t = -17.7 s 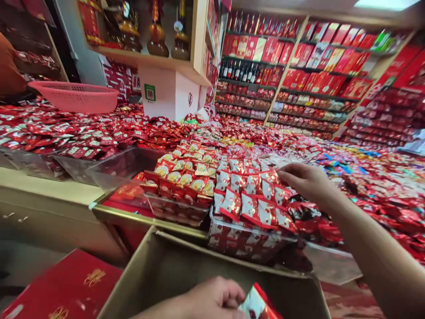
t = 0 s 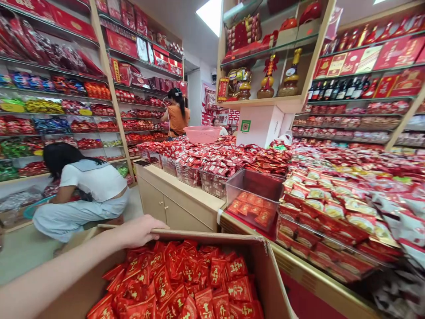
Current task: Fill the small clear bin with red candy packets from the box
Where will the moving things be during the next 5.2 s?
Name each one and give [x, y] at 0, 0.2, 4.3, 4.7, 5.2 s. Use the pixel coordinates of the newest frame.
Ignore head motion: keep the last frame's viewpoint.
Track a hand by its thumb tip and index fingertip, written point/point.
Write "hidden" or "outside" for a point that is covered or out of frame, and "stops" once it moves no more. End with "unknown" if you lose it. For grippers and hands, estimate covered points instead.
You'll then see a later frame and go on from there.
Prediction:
red cardboard candy box with gold characters: [183, 282] [188, 279] [206, 256] [201, 243] [220, 231]
left hand: [160, 235]/[173, 233] [162, 234]/[175, 233] [195, 224]/[209, 226] [208, 206]/[212, 207] [220, 218]/[223, 218]

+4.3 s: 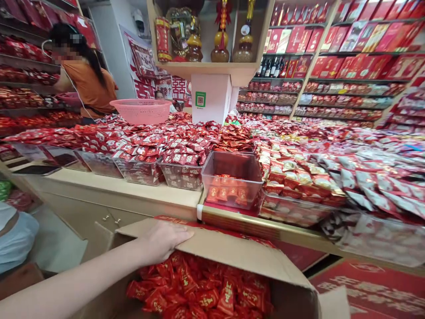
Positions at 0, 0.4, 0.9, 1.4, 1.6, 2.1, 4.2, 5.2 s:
red cardboard candy box with gold characters: [203, 279] [196, 270] [210, 239] [203, 233] [200, 231] [204, 234] [202, 231] [200, 240]
left hand: [176, 245]/[195, 238] [190, 217]/[195, 215] [205, 221]/[207, 219] [211, 211]/[210, 214] stops

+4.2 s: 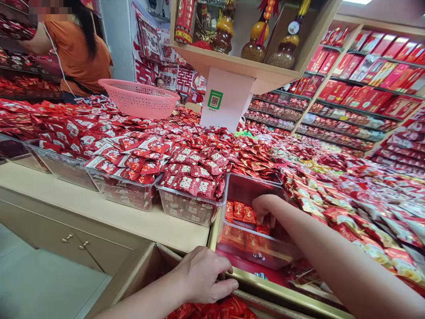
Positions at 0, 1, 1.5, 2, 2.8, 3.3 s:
red cardboard candy box with gold characters: [212, 303] outside outside stops
left hand: [235, 285]/[231, 278] [237, 286]/[231, 279] [239, 287]/[237, 286] outside/[259, 313] outside outside
right hand: [247, 223]/[252, 223] [239, 237]/[242, 237] outside outside outside outside

